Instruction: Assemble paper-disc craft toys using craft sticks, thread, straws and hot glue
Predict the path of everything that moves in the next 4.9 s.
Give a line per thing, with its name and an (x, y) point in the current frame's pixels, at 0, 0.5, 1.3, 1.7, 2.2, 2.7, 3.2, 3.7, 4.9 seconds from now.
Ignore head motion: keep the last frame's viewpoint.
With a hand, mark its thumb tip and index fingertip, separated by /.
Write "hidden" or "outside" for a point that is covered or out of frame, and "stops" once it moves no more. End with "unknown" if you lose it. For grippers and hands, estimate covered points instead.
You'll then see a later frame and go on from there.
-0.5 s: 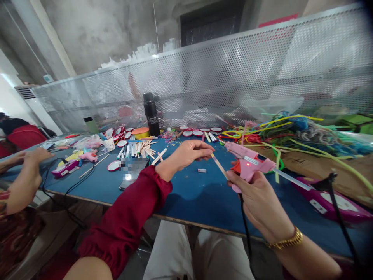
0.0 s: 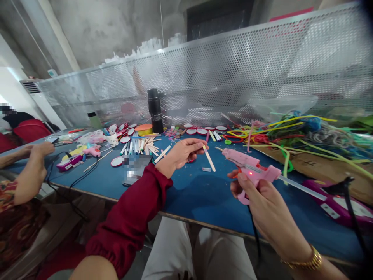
pink hot glue gun: (252, 170) (244, 178) (242, 179) (243, 182) (244, 185) (243, 184) (244, 177) (244, 184) (245, 189)
right hand: (236, 171)/(231, 175) (230, 183)/(229, 190) (229, 185)/(227, 187) (230, 189)/(235, 202) (231, 193)/(234, 205) (231, 192)/(238, 207) (230, 183)/(230, 189) (232, 192)/(236, 205) (233, 197)/(238, 211)

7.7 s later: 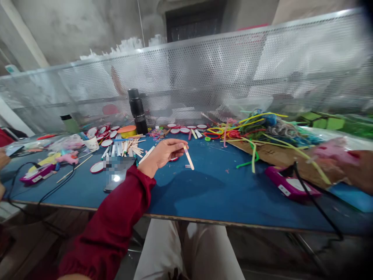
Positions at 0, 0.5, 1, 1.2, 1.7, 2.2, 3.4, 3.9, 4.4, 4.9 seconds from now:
wooden craft stick: (189, 158) (188, 158) (187, 155) (184, 154) (185, 156) (191, 147) (193, 142) (191, 143) stops
white paper disc with red rim: (174, 158) (174, 158) (174, 158) (174, 158) (174, 158) (172, 156) (190, 151) stops
left hand: (185, 145)/(186, 144) (185, 145)/(186, 144) (182, 142)/(184, 140) (180, 141)/(182, 140) (182, 144)/(184, 143) (175, 151)/(168, 151) (188, 150)/(183, 148) stops

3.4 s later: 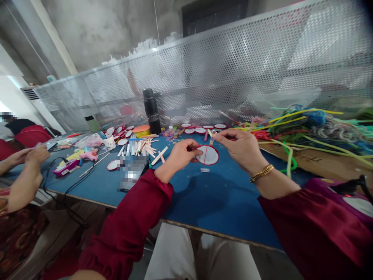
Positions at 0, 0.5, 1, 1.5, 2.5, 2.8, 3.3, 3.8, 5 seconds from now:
wooden craft stick: (210, 145) (208, 146) (207, 146) (207, 146) (207, 146) (205, 145) (197, 138) stops
white paper disc with red rim: (207, 155) (208, 154) (207, 154) (207, 154) (207, 155) (206, 152) (199, 145) (199, 145) (199, 149)
left hand: (204, 152)/(198, 151) (204, 152)/(199, 151) (204, 152)/(198, 151) (203, 152)/(198, 151) (202, 153)/(203, 154) (202, 151)/(203, 149) (199, 145)/(198, 142) (200, 146)/(198, 142) (200, 142)/(200, 140)
right hand: (212, 134)/(214, 138) (210, 137)/(211, 141) (209, 138)/(210, 141) (209, 138)/(210, 142) (207, 140)/(209, 144) (208, 137)/(207, 142) (202, 146)/(207, 148) stops

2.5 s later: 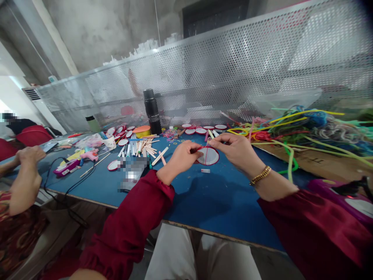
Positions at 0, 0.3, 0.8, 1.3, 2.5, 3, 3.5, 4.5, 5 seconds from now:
wooden craft stick: (207, 147) (205, 145) (198, 138) (198, 138) (198, 140) (198, 140) (200, 140) (197, 141) (200, 146)
white paper disc with red rim: (207, 156) (207, 152) (200, 146) (200, 145) (200, 150) (200, 150) (200, 148) (197, 151) (201, 154)
left hand: (203, 154)/(204, 154) (203, 152)/(204, 150) (199, 145)/(199, 142) (201, 147)/(199, 143) (201, 142)/(201, 140) (201, 142)/(201, 140) (202, 148)/(203, 142) (196, 153)/(197, 149) (202, 155)/(202, 148)
right hand: (208, 140)/(210, 145) (209, 137)/(207, 143) (203, 146)/(208, 149) (202, 146)/(208, 150) (201, 146)/(206, 149) (202, 146)/(206, 149) (202, 145)/(207, 148) (215, 143)/(215, 145) (203, 150)/(204, 152)

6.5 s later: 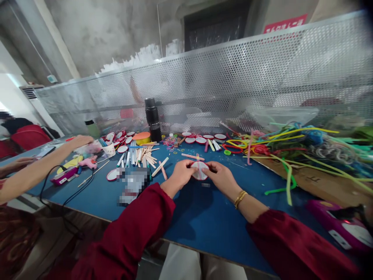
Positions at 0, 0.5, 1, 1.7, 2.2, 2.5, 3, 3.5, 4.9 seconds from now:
wooden craft stick: (198, 162) (201, 160) (202, 160) (204, 160) (205, 160) (203, 161) (203, 161) (202, 162) (196, 161)

